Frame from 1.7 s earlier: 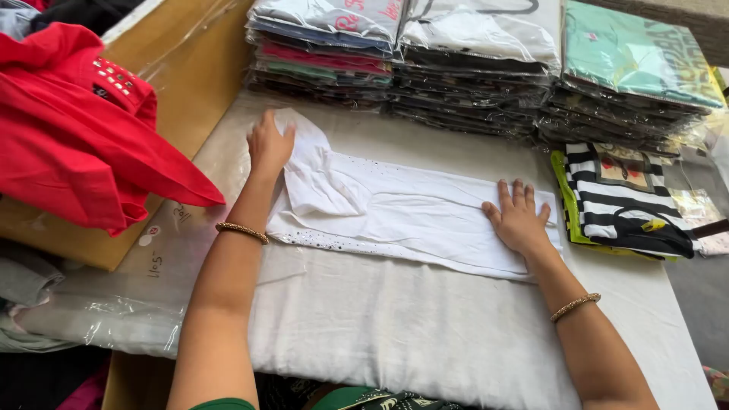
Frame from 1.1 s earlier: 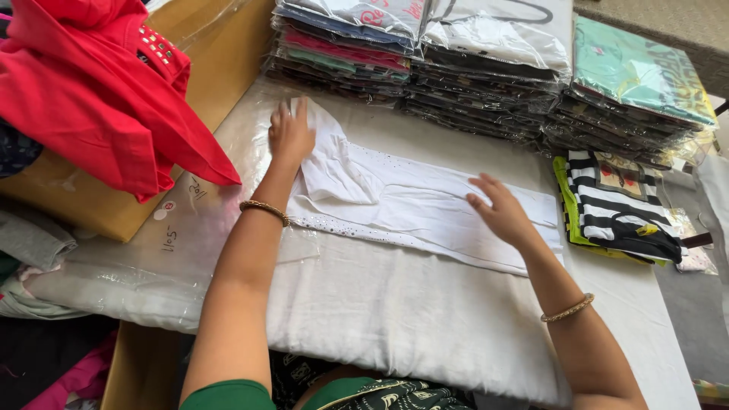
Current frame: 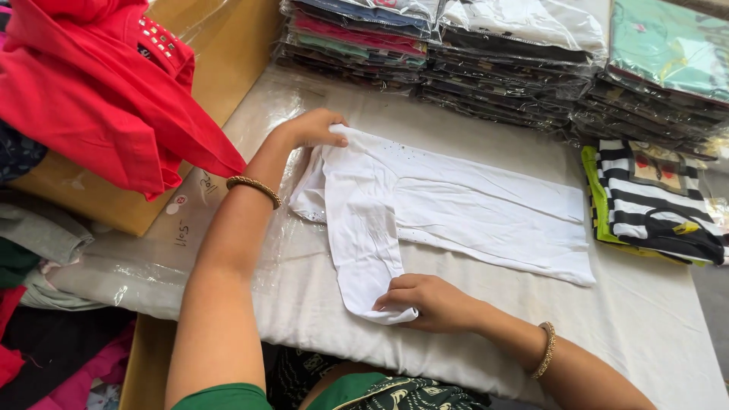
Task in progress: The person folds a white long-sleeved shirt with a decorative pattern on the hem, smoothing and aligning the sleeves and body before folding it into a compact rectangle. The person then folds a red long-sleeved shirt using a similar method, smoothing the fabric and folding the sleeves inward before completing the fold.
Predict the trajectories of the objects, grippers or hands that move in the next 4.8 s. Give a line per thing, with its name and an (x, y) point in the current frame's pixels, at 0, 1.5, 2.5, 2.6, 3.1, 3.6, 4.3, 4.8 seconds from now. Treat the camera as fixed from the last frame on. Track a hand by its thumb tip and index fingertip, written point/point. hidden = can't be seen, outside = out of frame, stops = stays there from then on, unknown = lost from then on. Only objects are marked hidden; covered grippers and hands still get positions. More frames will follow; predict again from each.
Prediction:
white long-sleeved shirt with sequins: (439, 205) (422, 188) (444, 196) (444, 195) (444, 195) (444, 195) (437, 202) (444, 201)
clear plastic bag: (262, 154) (262, 154) (262, 154) (262, 154) (285, 171) (280, 161) stops
left hand: (342, 143)/(346, 127) (356, 129)/(363, 139) (379, 163)/(379, 139) (361, 145)/(357, 120) (304, 94)/(300, 91) (345, 203)/(354, 170) (291, 193)/(292, 191) (308, 209)/(299, 207)
right hand: (402, 327)/(377, 306) (522, 203)/(522, 183) (539, 198)/(550, 178) (543, 197)/(555, 178) (543, 191)/(557, 172) (562, 230)/(582, 212) (577, 261)/(601, 245) (576, 261)/(603, 248)

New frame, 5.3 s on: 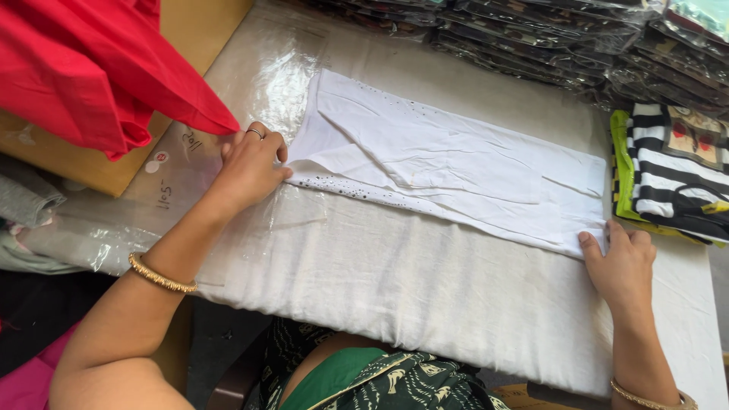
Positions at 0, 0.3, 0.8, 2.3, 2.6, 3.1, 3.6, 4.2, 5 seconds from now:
white long-sleeved shirt with sequins: (447, 166) (451, 164) (448, 165) (382, 162) (361, 161) (349, 151) (425, 118) (525, 152) (481, 167)
left hand: (289, 175)/(281, 159) (368, 193)/(374, 154) (509, 216)/(523, 191) (464, 212)/(462, 202) (329, 182)/(325, 167) (292, 178)/(272, 155) (333, 95)/(331, 65) (437, 148)/(450, 148) (479, 143)/(481, 112)
right hand: (582, 236)/(610, 224) (585, 232)/(612, 230) (546, 202)/(559, 195) (499, 104)/(502, 91) (355, 89)/(352, 86) (313, 82)/(317, 67) (530, 70)/(533, 51) (566, 194)/(565, 184) (486, 149)/(497, 123)

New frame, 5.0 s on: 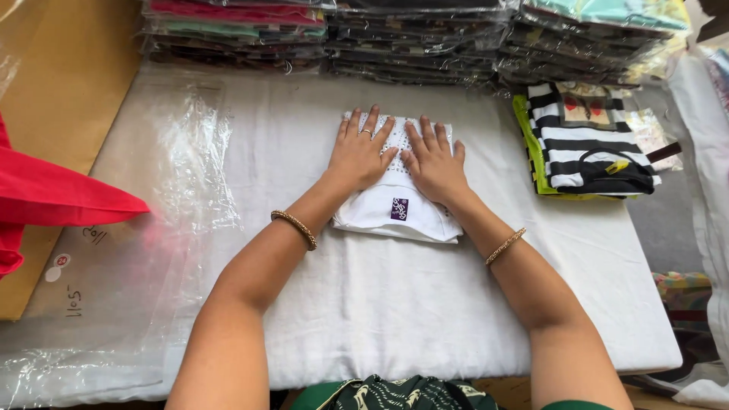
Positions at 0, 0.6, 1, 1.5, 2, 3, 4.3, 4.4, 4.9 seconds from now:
white long-sleeved shirt with sequins: (396, 178) (395, 167) (393, 182) (393, 184) (394, 182) (392, 186) (408, 171) (478, 150) (388, 191)
left hand: (395, 150)/(390, 119) (373, 167)/(365, 133) (334, 195)/(332, 179) (331, 204)/(344, 189) (339, 225)/(335, 192) (315, 228)/(327, 210) (372, 200)/(375, 179) (412, 193)/(413, 165) (347, 224)/(349, 208)
right hand: (403, 155)/(408, 126) (417, 181)/(423, 151) (459, 183)/(453, 163) (449, 257)/(445, 242) (451, 243)/(454, 240) (460, 239)/(462, 237) (465, 192)/(478, 155) (536, 134)/(559, 99) (366, 159)/(363, 143)

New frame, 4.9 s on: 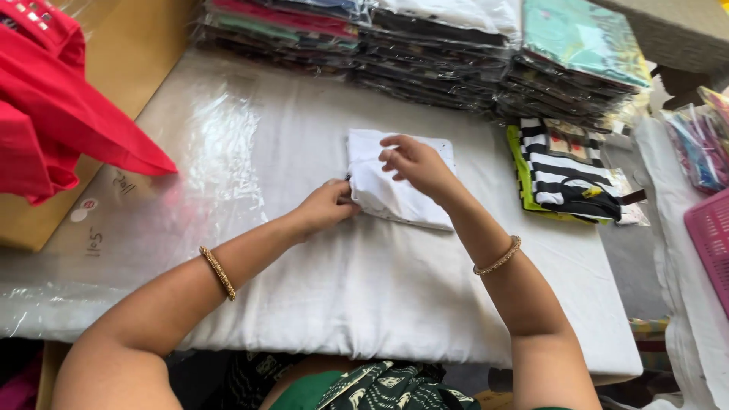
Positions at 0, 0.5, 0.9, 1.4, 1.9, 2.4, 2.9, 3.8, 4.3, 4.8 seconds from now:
white long-sleeved shirt with sequins: (399, 184) (390, 180) (400, 132) (355, 173) (354, 177) (367, 181) (353, 171) (367, 179) (354, 177) (351, 177)
left hand: (360, 210)/(362, 198) (354, 175)/(351, 173) (365, 143)/(383, 109) (243, 178)/(246, 150) (257, 181)/(250, 131) (256, 181)/(252, 144) (254, 180)/(240, 136) (264, 186)/(273, 178) (255, 216)/(273, 210) (241, 255)/(257, 252)
right hand: (384, 152)/(381, 140) (383, 167)/(369, 161) (440, 117)/(422, 98) (464, 202)/(461, 193) (486, 184)/(476, 165) (376, 206)/(364, 171) (391, 78)/(399, 43) (462, 219)/(465, 213) (440, 204)/(441, 189) (442, 215)/(441, 195)

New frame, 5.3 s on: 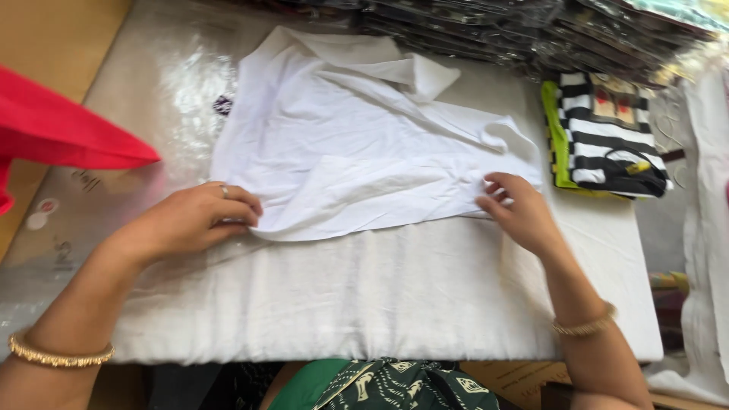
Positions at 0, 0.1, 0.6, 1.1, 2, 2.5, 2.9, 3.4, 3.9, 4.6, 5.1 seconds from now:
white long-sleeved shirt with sequins: (367, 146) (368, 146) (370, 141) (361, 156) (369, 164) (387, 138) (372, 141) (372, 131) (374, 129) (367, 130) (378, 125)
left hand: (243, 234)/(253, 226) (244, 232)/(253, 227) (242, 234)/(252, 227) (237, 234)/(249, 224) (225, 206)/(240, 200) (246, 110)/(239, 108) (241, 117)/(251, 99) (245, 115)/(247, 84) (239, 136)/(250, 129) (229, 133)/(242, 122) (237, 123)/(252, 110)
right hand: (479, 199)/(485, 180) (467, 197)/(478, 178) (474, 196)/(487, 179) (508, 310)/(483, 280) (521, 260)/(510, 244) (522, 185)/(526, 174) (409, 342)/(373, 318) (487, 166)/(486, 150) (489, 206)/(492, 178) (488, 189)/(489, 161) (476, 200)/(471, 169)

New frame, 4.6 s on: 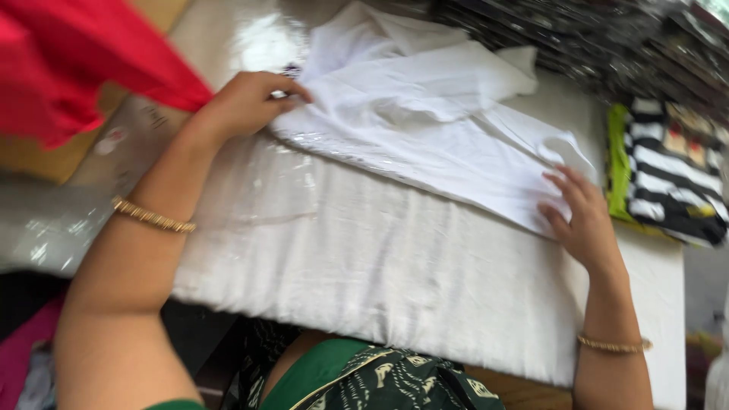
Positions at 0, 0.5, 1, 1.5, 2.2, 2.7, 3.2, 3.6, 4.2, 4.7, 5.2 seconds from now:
white long-sleeved shirt with sequins: (427, 125) (439, 122) (434, 122) (434, 129) (438, 138) (434, 137) (431, 133) (430, 140) (430, 144) (437, 138) (440, 137)
left hand: (294, 107)/(307, 99) (303, 99)/(319, 88) (283, 129)/(313, 110) (301, 124)/(317, 102) (295, 133)/(312, 114) (301, 138)/(319, 117) (301, 149)/(321, 130) (305, 116)/(314, 102) (369, 198)/(379, 146) (361, 204)/(357, 148) (364, 213)/(361, 158)
right hand: (538, 206)/(545, 177) (524, 214)/(523, 182) (529, 214)/(529, 181) (550, 216)/(559, 188) (569, 218)/(574, 204) (533, 205)/(531, 195) (515, 47)/(529, 38) outside (659, 127)/(654, 137) (572, 186)/(565, 179) (542, 216)/(549, 183)

